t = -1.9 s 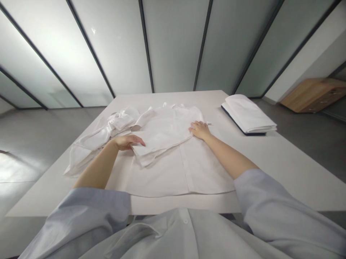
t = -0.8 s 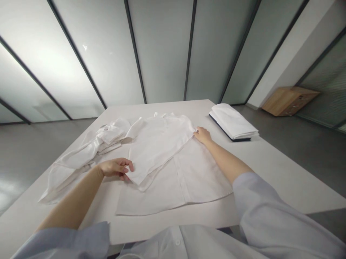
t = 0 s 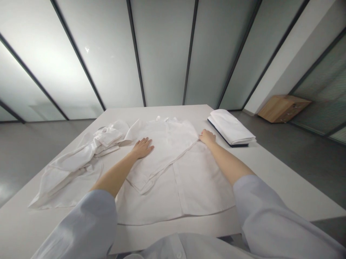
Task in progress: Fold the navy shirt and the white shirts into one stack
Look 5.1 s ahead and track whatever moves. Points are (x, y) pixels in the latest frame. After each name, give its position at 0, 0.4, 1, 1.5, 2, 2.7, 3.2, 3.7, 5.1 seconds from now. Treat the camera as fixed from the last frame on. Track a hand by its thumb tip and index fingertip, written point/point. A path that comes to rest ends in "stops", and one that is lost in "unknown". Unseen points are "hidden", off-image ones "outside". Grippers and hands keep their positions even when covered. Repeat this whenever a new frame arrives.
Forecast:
left hand: (153, 146)/(151, 140) (151, 149)/(150, 142) (153, 149)/(151, 142) (152, 152)/(150, 145) (152, 146)/(150, 140) (149, 148)/(149, 144) (139, 141)/(138, 138) (128, 140)/(124, 136) (119, 131)/(118, 135)
right hand: (201, 135)/(201, 133) (194, 135)/(193, 133) (196, 131)/(196, 128) (180, 130)/(182, 128) (178, 138)/(181, 134) (181, 146)/(181, 142) stops

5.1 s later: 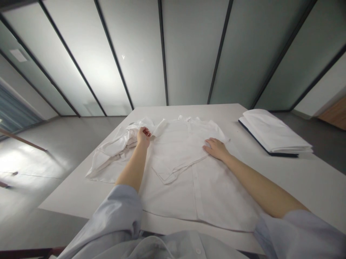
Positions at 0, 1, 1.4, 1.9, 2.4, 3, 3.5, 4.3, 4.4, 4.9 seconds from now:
white button-up shirt: (189, 160) (191, 160) (191, 159) (192, 159) (192, 160) (191, 162) (191, 170) (192, 173) (192, 173) (192, 181)
left hand: (146, 127)/(145, 130) (183, 143)/(180, 138) (173, 144)/(175, 135) (164, 141)/(169, 134) (165, 142)/(168, 137) (176, 140)/(172, 134) (178, 138)/(174, 132) (175, 136)/(170, 132) (175, 137)/(171, 132) (177, 148)/(171, 143)
right hand: (204, 147)/(205, 141) (210, 120)/(211, 119) (225, 129)/(224, 126) (230, 157)/(224, 153) (236, 171)/(233, 169) (204, 146)/(205, 140) (202, 142)/(205, 136) (201, 143)/(205, 139) (201, 141)/(204, 136) (205, 154)/(208, 150)

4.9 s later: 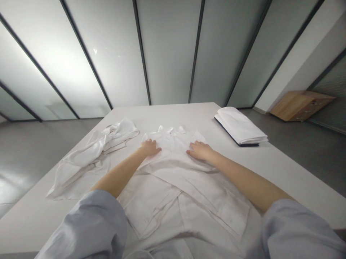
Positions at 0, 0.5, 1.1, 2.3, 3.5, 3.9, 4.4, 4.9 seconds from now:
white button-up shirt: (177, 180) (178, 181) (178, 184) (179, 183) (178, 181) (177, 170) (174, 147) (173, 140)
left hand: (161, 149)/(154, 144) (163, 136)/(159, 132) (160, 134)/(160, 133) unknown
right hand: (187, 152)/(190, 147) (184, 134)/(185, 133) (183, 133)/(184, 134) (186, 132)/(184, 133) (186, 136)/(186, 133) (178, 151)/(179, 146) (177, 139)/(180, 133) (179, 144)/(180, 141)

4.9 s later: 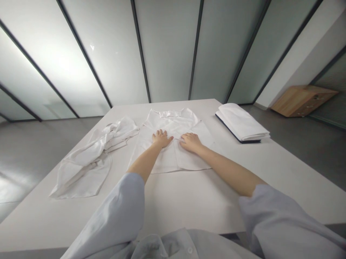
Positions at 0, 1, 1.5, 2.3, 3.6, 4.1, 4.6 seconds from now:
left hand: (173, 137)/(166, 132) (165, 149)/(162, 141) (165, 149)/(163, 142) (174, 154)/(171, 148) (164, 160)/(168, 156) (136, 154)/(142, 151) (121, 146)/(120, 145)
right hand: (180, 142)/(181, 138) (186, 148)/(186, 141) (186, 148)/(186, 141) (182, 152)/(181, 146) (197, 156)/(189, 155) (217, 150)/(207, 148) unknown

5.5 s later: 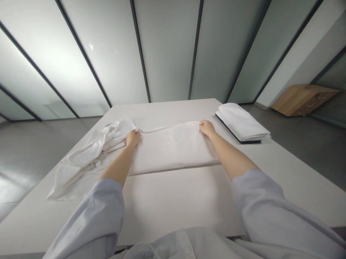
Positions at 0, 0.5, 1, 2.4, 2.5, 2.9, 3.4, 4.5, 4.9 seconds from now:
white button-up shirt: (173, 147) (173, 148) (173, 148) (173, 137) (174, 136) (174, 137) (174, 137) (174, 132) (177, 141)
left hand: (138, 132)/(138, 135) (141, 131)/(138, 125) (168, 136)/(162, 132) (172, 137)/(169, 136) (171, 137)/(168, 137) (172, 141)/(168, 136) (162, 144)/(154, 138) (176, 150)/(171, 143) (184, 151)/(185, 148)
right hand: (201, 125)/(198, 125) (200, 126)/(202, 121) (176, 133)/(179, 130) (173, 134)/(175, 136) (174, 134)/(174, 137) (176, 139)/(175, 138) (185, 141)/(190, 135) (175, 139)/(175, 137) (187, 138)/(184, 138)

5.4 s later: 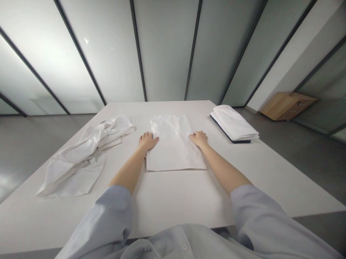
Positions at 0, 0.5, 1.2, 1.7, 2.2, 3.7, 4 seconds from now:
white button-up shirt: (173, 141) (174, 145) (173, 148) (175, 149) (172, 149) (171, 131) (170, 134)
left hand: (157, 138)/(152, 135) (159, 135)/(153, 131) (153, 133)/(151, 126) (158, 143)/(158, 134) (153, 146)/(155, 138) stops
right hand: (191, 136)/(193, 135) (188, 135)/(192, 129) (191, 136)/(188, 132) (191, 138)/(188, 133) (190, 140)/(186, 134) (192, 143)/(186, 137) (191, 144)/(185, 139)

